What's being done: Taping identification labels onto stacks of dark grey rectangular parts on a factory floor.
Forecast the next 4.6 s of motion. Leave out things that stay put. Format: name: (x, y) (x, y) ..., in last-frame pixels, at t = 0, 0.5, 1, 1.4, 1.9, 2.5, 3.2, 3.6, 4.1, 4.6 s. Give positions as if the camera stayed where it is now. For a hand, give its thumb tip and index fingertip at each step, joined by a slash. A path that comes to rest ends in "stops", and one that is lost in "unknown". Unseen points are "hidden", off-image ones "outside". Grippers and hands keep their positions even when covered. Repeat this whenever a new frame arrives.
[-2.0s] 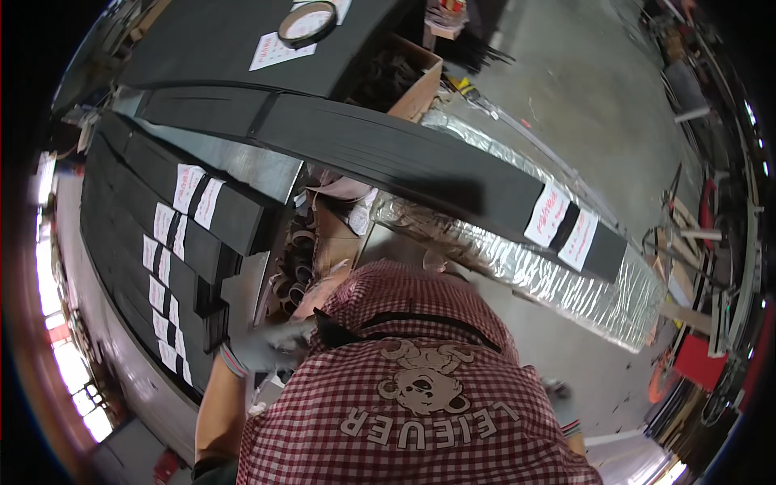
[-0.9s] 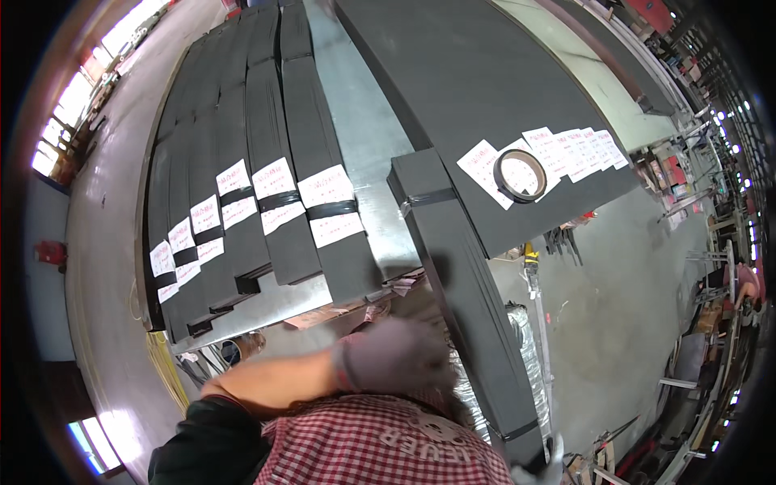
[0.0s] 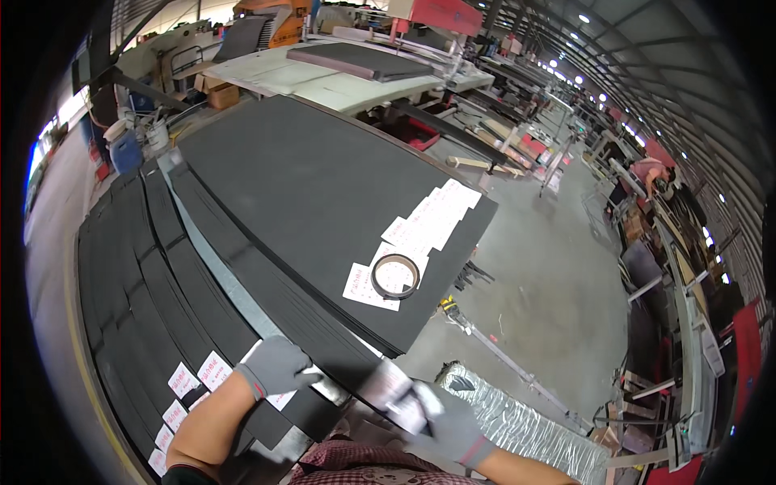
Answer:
roll of black tape: (395, 276) (395, 276) (395, 276) (386, 279) (364, 289) (457, 415) (489, 295) (487, 300) (543, 302) (485, 396)
stack of dark grey strips: (279, 291) (263, 270) stops
stack of dark grey strips: hidden hidden hidden (291, 272) (291, 271) (352, 297) stops
white label with red print: (367, 286) (367, 286) (367, 286) (367, 286) (368, 291) (442, 353) stops
foil-covered support stand: (515, 430) (471, 416) (482, 398) (511, 413) stops
left hand: (320, 379)/(296, 373) (336, 400)/(299, 384) (366, 390)/(343, 382) (374, 264)/(363, 259) (359, 264)/(352, 258) (450, 398)/(444, 388) (401, 415)/(396, 418) (390, 402)/(396, 397) outside outside
right hand: (408, 432)/(419, 386) (497, 405)/(498, 395) (509, 385)/(512, 374) (404, 342)/(401, 331) (417, 348)/(412, 345) (515, 373)/(501, 369) (490, 307)/(487, 307) (497, 305)/(496, 304) (565, 315)/(555, 307) (510, 419)/(502, 401)

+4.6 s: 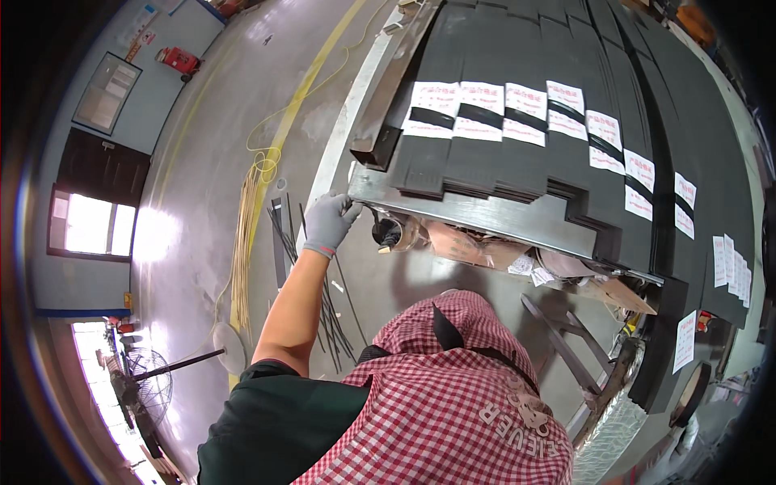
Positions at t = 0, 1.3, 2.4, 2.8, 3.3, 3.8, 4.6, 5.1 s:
roll of black tape: (690, 394) (667, 399) (618, 333) (681, 357) (676, 353) (706, 362) (681, 337) (677, 344)
stack of dark grey strips: (697, 236) (697, 236) (689, 268) (687, 254) (686, 262) (686, 262) (670, 302) (686, 287)
white label with red print: (685, 341) (685, 341) (672, 335) (671, 350) (667, 369) hidden hidden hidden
left hand: (360, 208)/(347, 209) (649, 405)/(641, 395) (612, 331)/(611, 320) (702, 353)/(694, 339) (667, 361)/(678, 353) (631, 364)/(623, 358) (708, 335)/(701, 327) (681, 347)/(698, 334)
right hand: (684, 425)/(690, 410) (660, 421)/(669, 413) (653, 355)/(684, 322) (676, 354)/(674, 349) (662, 353)/(661, 361) (694, 377)/(698, 358) (667, 343)/(680, 330) (661, 347)/(664, 350)

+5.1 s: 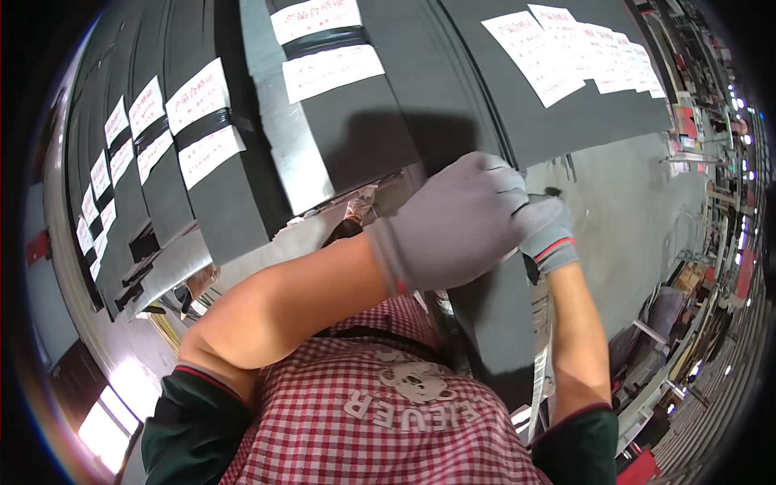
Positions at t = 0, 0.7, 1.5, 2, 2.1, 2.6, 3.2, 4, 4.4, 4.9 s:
roll of black tape: (546, 199) (543, 281) (590, 200) (535, 214) (531, 220) (508, 256) (542, 216) (586, 50) stops
stack of dark grey strips: (313, 10) (313, 10) (313, 10) (313, 10) (313, 10) (313, 10) (313, 10) outside outside outside
stack of dark grey strips: (461, 145) (501, 315) (496, 305) (496, 305) (488, 318) (473, 352) (495, 319) (495, 319) (492, 298) outside
foil-covered support stand: (515, 388) (515, 388) (515, 388) (515, 388) (515, 388) (515, 388) (515, 388) (515, 388) (515, 388) (511, 326)
left hand: (510, 246)/(539, 212) (478, 275)/(445, 281) (393, 300)/(366, 300) (442, 242)/(444, 238) (444, 239)/(441, 235) (481, 287)/(450, 257) (519, 248)/(537, 203) (324, 2)/(322, 5) (501, 272)/(527, 265) outside
right hand: (513, 221)/(523, 218) (560, 290)/(539, 288) (594, 239)/(591, 215) (510, 254)/(535, 197) (465, 260)/(489, 201) (461, 256)/(509, 198) (526, 220)/(537, 224) (561, 329)/(586, 291) (489, 425)/(541, 403) (526, 323)/(556, 273)

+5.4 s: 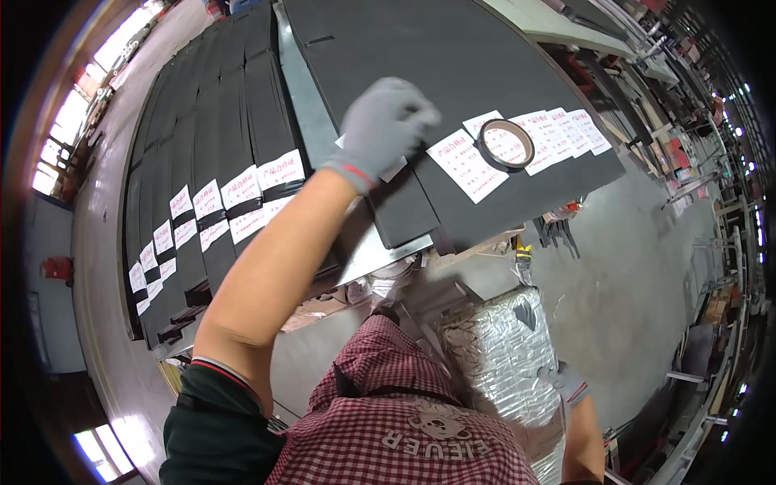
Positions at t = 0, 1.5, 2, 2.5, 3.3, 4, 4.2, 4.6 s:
roll of black tape: (504, 145) (459, 378) (526, 324) (533, 305) (541, 278) (558, 284) (575, 250) (527, 266)
white label with red print: (466, 166) (523, 286) (497, 287) (497, 287) (497, 287) hidden hidden hidden
foil-covered support stand: (503, 370) (527, 406) stops
left hand: (430, 117)/(425, 114) (467, 337)/(472, 322) (494, 307)/(483, 294) (456, 307)/(460, 305) (511, 299)/(498, 281) (521, 326)/(503, 326) (427, 342)/(414, 338) (468, 315)/(462, 314)
right hand: (539, 373)/(541, 363) (548, 286)/(552, 306) (545, 379)/(534, 352) (502, 286)/(492, 283) (563, 276)/(555, 269) (562, 314)/(562, 294) (559, 280)/(549, 264) (524, 282)/(519, 254)

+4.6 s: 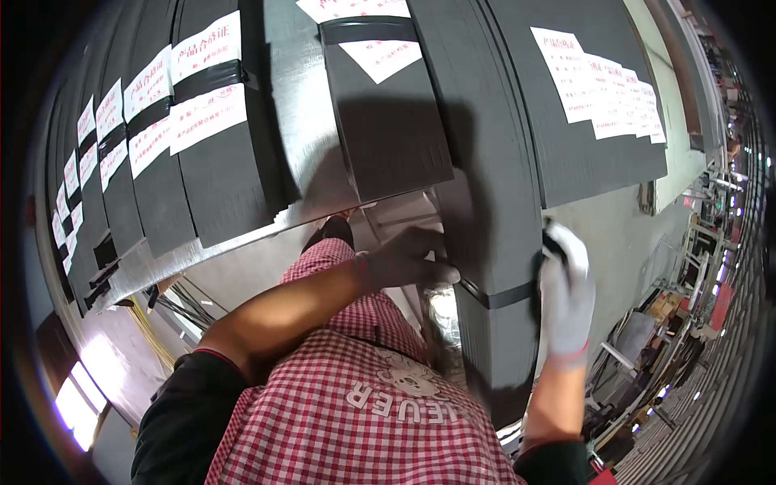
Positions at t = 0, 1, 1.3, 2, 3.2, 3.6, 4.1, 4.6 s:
roll of black tape: (552, 245) (550, 235) (553, 328) (561, 276) (399, 251) (515, 277) (570, 209) (628, 91)
stack of dark grey strips: (361, 12) (361, 12) (361, 12) (361, 12) (361, 12) (361, 12) (361, 12) outside
stack of dark grey strips: (495, 206) (495, 206) (500, 280) (509, 325) (489, 347) (491, 366) (522, 355) (522, 355)
white label with red print: (366, 29) (366, 29) (366, 29) (366, 29) (366, 29) (366, 29) (366, 29) (302, 62)
left hand: (456, 275)/(447, 268) (499, 315)/(501, 280) (487, 364)/(443, 352) (493, 262)/(455, 260) (388, 277)/(370, 258) (552, 278)/(549, 257) (535, 250)/(598, 232) (423, 11)/(387, 8)
right hand: (542, 265)/(546, 225) (535, 255)/(540, 249) (562, 338)/(554, 333) (570, 310)/(560, 298) (486, 270)/(522, 215) (550, 273)/(549, 239) (532, 233)/(536, 226) (623, 262)/(659, 223)

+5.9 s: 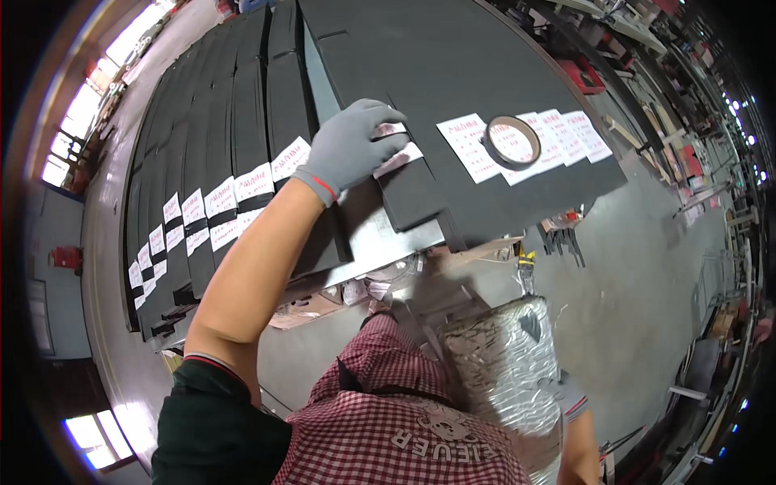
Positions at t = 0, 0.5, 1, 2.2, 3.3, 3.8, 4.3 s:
roll of black tape: (512, 142) (512, 151) (438, 261) (528, 350) (450, 326) (549, 291) (567, 282)
stack of dark grey strips: hidden (435, 104) (436, 122) (459, 184) (464, 198) (452, 188) (488, 262)
white label with red print: (467, 148) (467, 148) (490, 183) (522, 281) (495, 284) (505, 322) hidden
foil-covered support stand: (509, 376) (551, 314) stops
left hand: (404, 138)/(395, 121) (498, 144)/(492, 136) (448, 235)/(445, 222) (512, 314)/(498, 309) (422, 363)/(410, 341) (525, 315)/(516, 284) (537, 389)/(529, 382)
right hand: (539, 384)/(542, 365) (509, 292)/(514, 261) (496, 271)/(489, 257) (543, 385)/(548, 363) (490, 312)/(500, 258) (555, 306)/(561, 289) (572, 295)/(566, 285)

